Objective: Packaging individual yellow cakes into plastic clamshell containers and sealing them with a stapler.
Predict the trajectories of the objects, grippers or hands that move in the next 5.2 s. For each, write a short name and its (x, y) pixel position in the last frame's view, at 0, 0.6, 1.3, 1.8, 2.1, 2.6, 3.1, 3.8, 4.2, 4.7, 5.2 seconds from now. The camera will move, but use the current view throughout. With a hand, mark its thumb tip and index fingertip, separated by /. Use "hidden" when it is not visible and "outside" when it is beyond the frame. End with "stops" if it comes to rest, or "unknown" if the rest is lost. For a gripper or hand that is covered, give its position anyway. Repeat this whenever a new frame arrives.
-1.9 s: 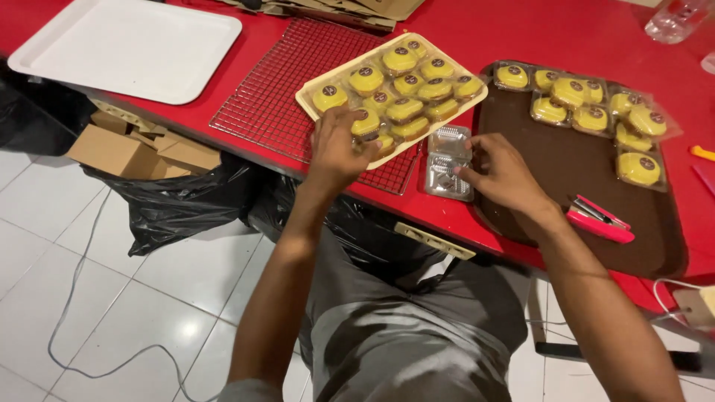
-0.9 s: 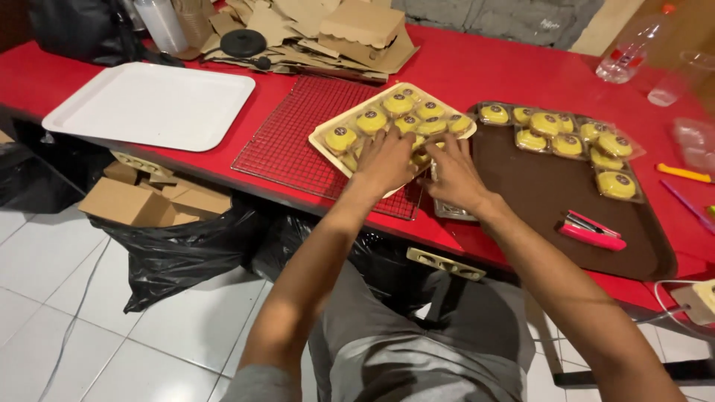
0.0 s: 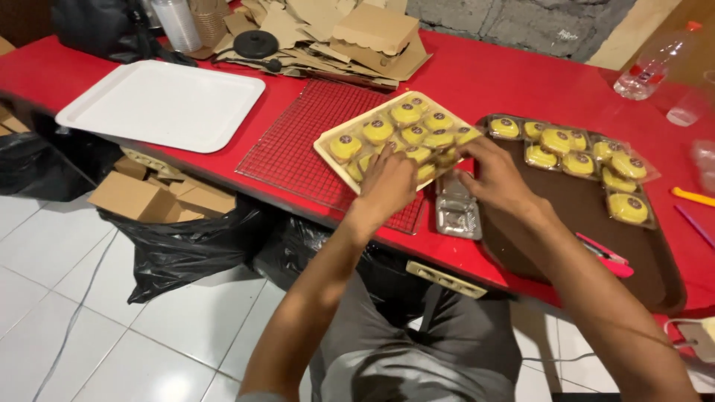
yellow cake in clear clamshell: (556, 140) (556, 140) (575, 129) (572, 131) (572, 133) (575, 137) (634, 98) (698, 59) (665, 68) (656, 59) (659, 59)
left hand: (413, 181)/(411, 178) (541, 173)/(538, 161) (583, 138)/(550, 126) (578, 135)/(561, 131) (582, 140)/(569, 128) (566, 123)/(573, 124) (619, 77)/(641, 81) (675, 38)/(702, 43) (627, 50)/(656, 58) (629, 28)/(660, 47) (642, 36)/(663, 52)
right hand: (459, 175)/(455, 157) (605, 155)/(614, 147) (634, 163)/(635, 156) (622, 159)/(621, 148) (606, 142)/(600, 152) (567, 173)/(601, 115) (614, 142)/(673, 90) (665, 121)/outside (656, 113)/outside (649, 105)/outside (645, 113)/(714, 49)

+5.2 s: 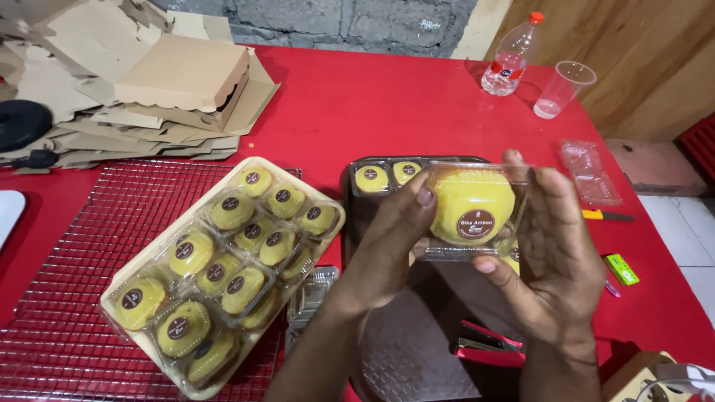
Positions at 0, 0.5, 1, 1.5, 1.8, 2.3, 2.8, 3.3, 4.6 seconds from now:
yellow cake in clear clamshell: (471, 208) (480, 202) (469, 217) (466, 214) (465, 216) (467, 214) (473, 187) (489, 187) (487, 213)
left hand: (432, 189)/(479, 175) (434, 187)/(456, 154) (452, 196)/(461, 172) (434, 187)/(441, 160) (431, 186)/(446, 168) (421, 209)/(436, 140) (449, 227)/(430, 136) (460, 216)/(418, 133) (455, 252)/(449, 154)
right hand: (479, 261)/(545, 171) (490, 245)/(560, 197) (500, 235)/(514, 170) (508, 232)/(515, 165) (511, 229)/(506, 173) (517, 219)/(498, 179) (553, 241)/(490, 162) (538, 226)/(512, 173) (506, 258)/(540, 184)

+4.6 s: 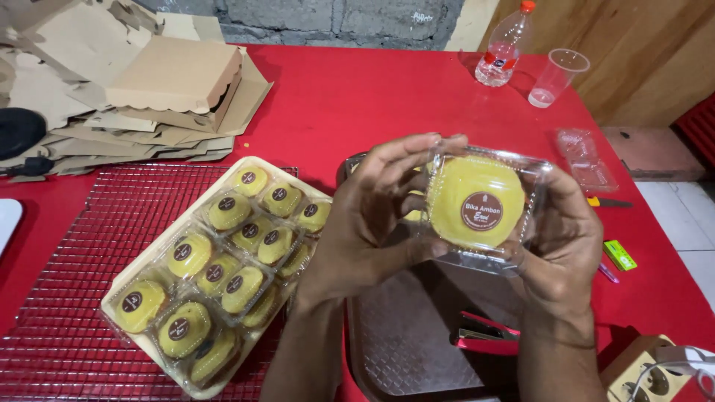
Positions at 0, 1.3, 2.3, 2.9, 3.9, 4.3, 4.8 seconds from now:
yellow cake in clear clamshell: (477, 203) (454, 179) (445, 177) (459, 187) (434, 186) (440, 193) (375, 252)
left hand: (445, 243)/(436, 145) (409, 156)/(463, 157) (398, 146)/(476, 151) (415, 156)/(483, 163) (389, 162)/(462, 148) (397, 165)/(467, 156) (391, 290)/(352, 209)
right hand: (498, 247)/(531, 173) (491, 222)/(532, 197) (481, 223)/(530, 215) (512, 217)/(532, 256) (514, 203)/(535, 241) (513, 202)/(535, 228) (403, 282)/(425, 191)

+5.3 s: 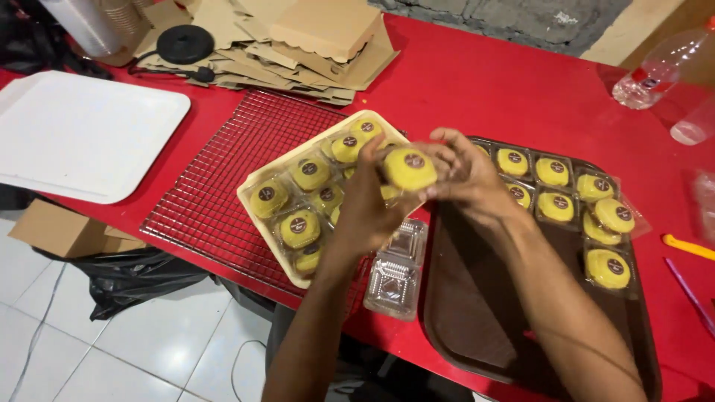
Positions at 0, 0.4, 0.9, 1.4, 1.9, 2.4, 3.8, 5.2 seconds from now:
yellow cake in clear clamshell: (410, 169) (422, 139) (396, 147) (396, 147) (396, 147) hidden (385, 135) (362, 130)
yellow cake in clear clamshell: (268, 199) (268, 199) (268, 199) (262, 195) (258, 186) (260, 187) (266, 185) (252, 188)
left hand: (429, 199)/(383, 136) (380, 165)/(352, 109) (265, 235)/(238, 174) (271, 224)/(252, 176) (268, 216)/(254, 165) (257, 220)/(252, 161) (284, 187)/(264, 142) (295, 267)/(288, 206)
right hand: (425, 196)/(433, 134) (435, 161)/(435, 119) (427, 178)/(407, 124) (336, 193)/(286, 150) (327, 183)/(280, 146) (363, 167)/(319, 137) (408, 158)/(370, 120) (374, 236)/(321, 201)

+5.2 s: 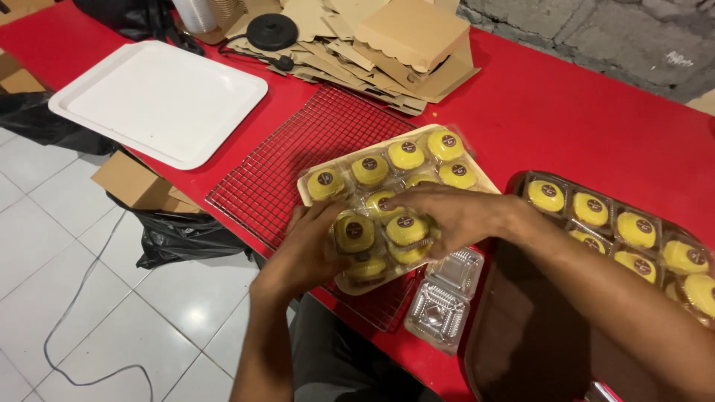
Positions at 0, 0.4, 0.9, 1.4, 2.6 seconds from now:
yellow cake in clear clamshell: (354, 232) (353, 232) (345, 222) stops
yellow cake in clear clamshell: (407, 228) (406, 228) (408, 229) (403, 231) (390, 206)
left hand: (350, 270)/(353, 207) (366, 266)/(361, 204) (339, 254)/(339, 200) (348, 234)/(319, 177) (353, 226)/(327, 176)
right hand: (435, 256)/(385, 209) (425, 253)/(383, 207) (427, 256)/(381, 205) (426, 259)/(384, 214) (410, 234)/(373, 182)

